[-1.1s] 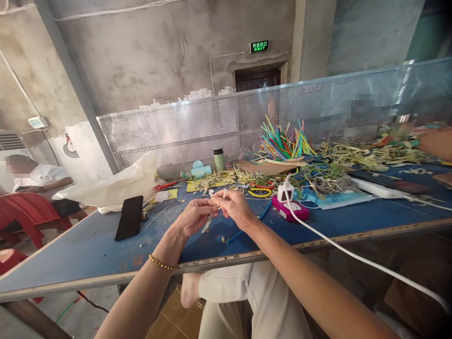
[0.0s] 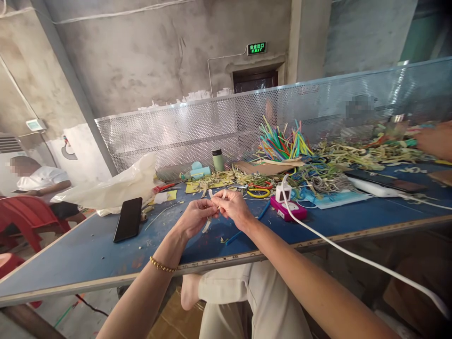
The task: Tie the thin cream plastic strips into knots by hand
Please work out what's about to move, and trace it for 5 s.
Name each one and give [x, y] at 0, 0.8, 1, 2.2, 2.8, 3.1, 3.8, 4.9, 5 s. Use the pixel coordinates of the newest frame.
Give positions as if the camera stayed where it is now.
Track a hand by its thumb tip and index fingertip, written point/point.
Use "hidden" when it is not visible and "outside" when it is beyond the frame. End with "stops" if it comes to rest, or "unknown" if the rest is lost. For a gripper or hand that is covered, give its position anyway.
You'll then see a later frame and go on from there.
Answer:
thin cream plastic strips: [212, 206] [212, 192] [210, 180] [214, 189] [212, 187] [211, 187] [213, 188] [218, 192] [218, 192]
left hand: [221, 210]/[219, 210] [214, 192]/[214, 195] [212, 179]/[210, 179] [216, 193]/[214, 196] [214, 187]/[212, 190] [213, 187]/[213, 192] [215, 188]/[214, 192] [220, 197]/[218, 198] [220, 200]/[219, 199]
right hand: [212, 199]/[214, 203] [222, 173]/[224, 179] [223, 165]/[225, 177] [212, 185]/[216, 189] [213, 188]/[216, 194] [212, 186]/[216, 193] [216, 184]/[218, 189] [214, 188]/[217, 191] [213, 188]/[217, 191]

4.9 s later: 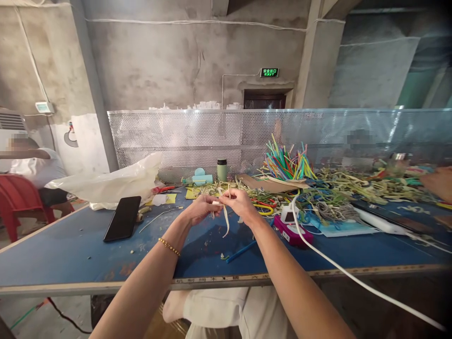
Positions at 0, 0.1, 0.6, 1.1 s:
left hand: [225, 208]/[223, 209] [225, 212]/[224, 210] [220, 198]/[218, 199] [223, 204]/[222, 206]
right hand: [219, 197]/[222, 201] [219, 198]/[222, 201] [231, 185]/[227, 188] [223, 194]/[225, 199]

